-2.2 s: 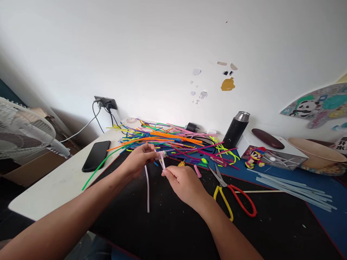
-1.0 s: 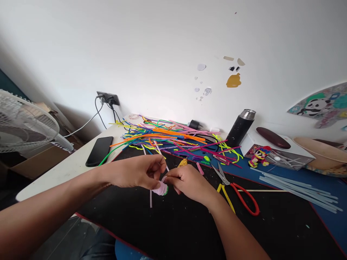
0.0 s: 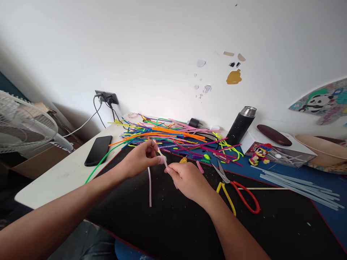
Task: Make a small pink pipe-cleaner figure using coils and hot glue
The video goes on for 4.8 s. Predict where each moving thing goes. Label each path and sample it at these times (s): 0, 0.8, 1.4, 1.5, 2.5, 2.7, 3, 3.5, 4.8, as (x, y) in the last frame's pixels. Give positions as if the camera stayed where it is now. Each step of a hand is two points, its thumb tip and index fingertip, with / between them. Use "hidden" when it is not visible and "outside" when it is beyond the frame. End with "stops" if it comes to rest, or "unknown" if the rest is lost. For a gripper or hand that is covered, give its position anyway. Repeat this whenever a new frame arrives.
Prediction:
pink pipe-cleaner coil with green core: (163, 160) (165, 158) (157, 190) (157, 191) (160, 174) (162, 170) (162, 165) (164, 162) (166, 161)
right hand: (169, 169)/(170, 182) (166, 167)/(160, 175) (163, 185)/(162, 196) (162, 186)/(162, 197) (168, 171)/(169, 177) (170, 169)/(171, 175) (170, 168)/(167, 166) (168, 167)/(168, 159) (172, 165)/(170, 164)

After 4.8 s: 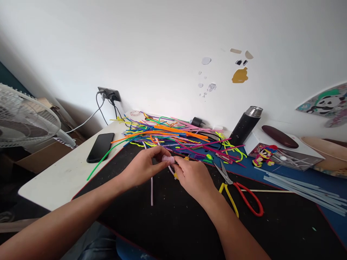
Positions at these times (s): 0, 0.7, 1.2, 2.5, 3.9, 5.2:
pink pipe-cleaner coil with green core: (169, 160) (169, 160) (172, 155) (178, 150) (176, 156) (175, 161)
left hand: (175, 160)/(170, 160) (172, 164)/(175, 159) (173, 156)/(176, 154) (182, 151)/(185, 148) (180, 162)/(180, 151) (177, 167)/(179, 154)
right hand: (174, 164)/(173, 163) (175, 165)/(174, 163) (179, 159)/(177, 156) (184, 159)/(185, 147) (181, 154)/(180, 151) (181, 160)/(184, 161)

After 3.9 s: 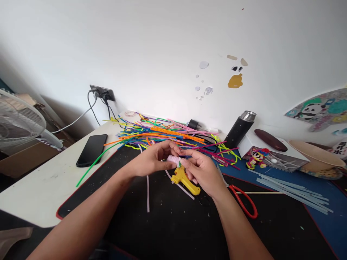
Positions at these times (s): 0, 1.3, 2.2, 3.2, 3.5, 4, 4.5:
pink pipe-cleaner coil with green core: (174, 160) (173, 166) (175, 154) (168, 144) (169, 143) (177, 153) (178, 155)
left hand: (179, 167)/(178, 155) (176, 172)/(177, 159) (177, 157)/(174, 151) (171, 145)/(169, 139) (171, 144)/(170, 139) (179, 155)/(178, 147) (179, 154)/(179, 152)
right hand: (180, 159)/(177, 155) (179, 164)/(182, 165) (179, 157)/(182, 161) (190, 148)/(190, 155) (185, 151)/(186, 156) (183, 151)/(184, 158) (181, 153)/(185, 161)

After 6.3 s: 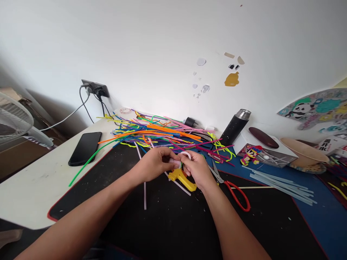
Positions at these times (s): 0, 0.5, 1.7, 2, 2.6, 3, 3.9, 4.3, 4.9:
pink pipe-cleaner coil with green core: (176, 163) (173, 161) (171, 153) (172, 151) (171, 149) (172, 149) (173, 151) (174, 154) (177, 151)
left hand: (183, 166)/(179, 164) (179, 163)/(175, 161) (177, 154)/(174, 153) (177, 153)/(173, 151) (178, 151)/(173, 148) (178, 150)/(174, 148) (176, 147)/(175, 149) (177, 149)/(173, 152) (180, 157)/(177, 149)
right hand: (178, 154)/(181, 161) (180, 153)/(179, 158) (179, 154)/(175, 156) (180, 153)/(175, 154) (180, 152)/(177, 163) (176, 154)/(174, 166) (175, 152)/(175, 163) (175, 153)/(175, 155) (181, 149)/(181, 156)

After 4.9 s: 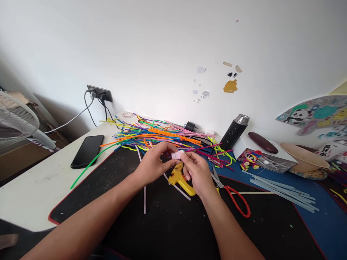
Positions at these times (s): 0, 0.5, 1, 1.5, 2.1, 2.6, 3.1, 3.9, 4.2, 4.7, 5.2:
pink pipe-cleaner coil with green core: (177, 155) (175, 155) (174, 158) (173, 155) (174, 154) (175, 155) (176, 157) (176, 157) (175, 158) (173, 154) (175, 162)

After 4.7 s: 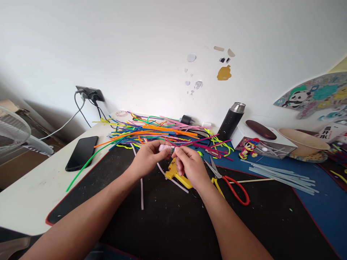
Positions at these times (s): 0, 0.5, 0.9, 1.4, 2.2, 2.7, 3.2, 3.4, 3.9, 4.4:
pink pipe-cleaner coil with green core: (166, 149) (168, 156) (167, 161) (166, 156) (166, 149) (167, 152) stops
left hand: (173, 150)/(173, 149) (169, 152)/(171, 154) (171, 156)/(170, 159) (175, 159)/(173, 160) (169, 152)/(172, 148) (170, 154)/(173, 151) (171, 156)/(174, 152) (172, 156)/(174, 153) (173, 156)/(174, 151) (172, 157)/(174, 154)
right hand: (175, 146)/(174, 158) (175, 149)/(173, 152) (171, 153)/(172, 157) (171, 156)/(173, 159) (175, 146)/(176, 152) (173, 151)/(175, 155) (174, 153)/(175, 157) stops

